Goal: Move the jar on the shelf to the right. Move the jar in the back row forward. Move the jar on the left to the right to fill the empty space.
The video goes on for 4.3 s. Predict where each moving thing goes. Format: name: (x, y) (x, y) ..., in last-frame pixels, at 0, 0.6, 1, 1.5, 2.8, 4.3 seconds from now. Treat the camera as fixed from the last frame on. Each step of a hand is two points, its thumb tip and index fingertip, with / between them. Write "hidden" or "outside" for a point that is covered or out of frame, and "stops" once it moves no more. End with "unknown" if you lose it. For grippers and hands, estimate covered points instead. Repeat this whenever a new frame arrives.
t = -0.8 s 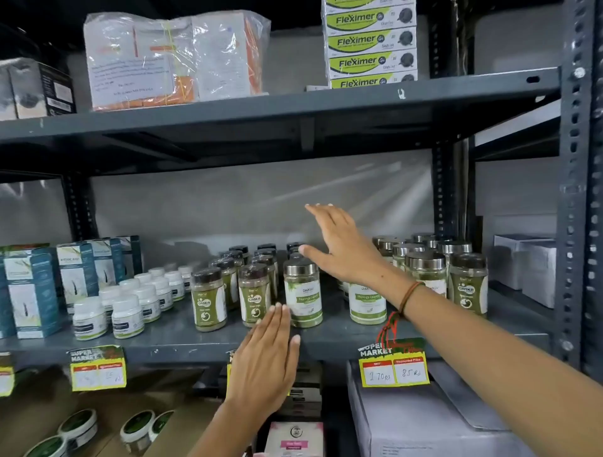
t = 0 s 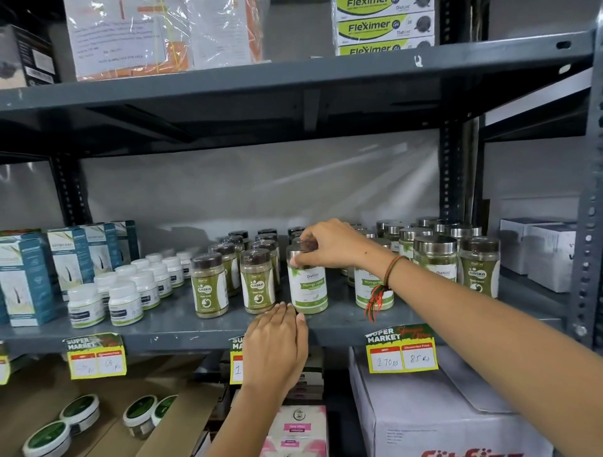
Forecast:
silver-lidded jar with white and green label: (307, 279) (372, 272) (494, 278) (531, 275) (525, 270) (525, 270)
dark-lidded jar with olive green label: (480, 269) (480, 269) (480, 269) (480, 269) (477, 271) (310, 279)
right hand: (289, 261)/(308, 252) (358, 236)/(367, 219) (463, 244)/(474, 231) (493, 249)/(523, 236) (467, 265)/(454, 237) (306, 271)/(292, 247)

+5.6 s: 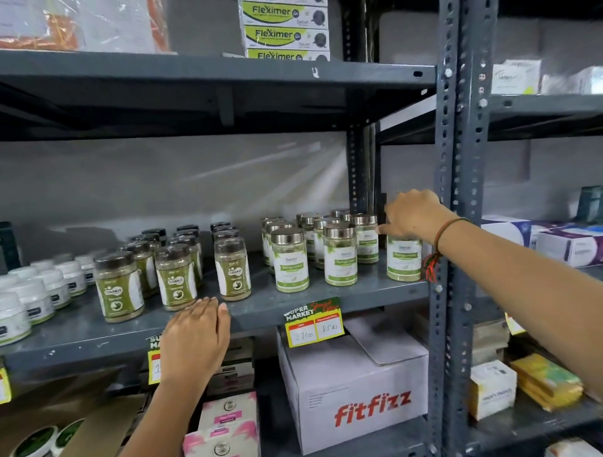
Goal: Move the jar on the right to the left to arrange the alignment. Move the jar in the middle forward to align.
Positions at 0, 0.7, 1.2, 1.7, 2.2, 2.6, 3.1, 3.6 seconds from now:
silver-lidded jar with white and green label: (404, 251) (386, 248) stops
right hand: (375, 227)/(396, 216) (368, 237)/(382, 222) (349, 211)/(361, 199) (326, 243)/(336, 228) (305, 215)/(316, 194) (222, 252)/(222, 223) (210, 263)/(222, 238) (215, 242)/(228, 220)

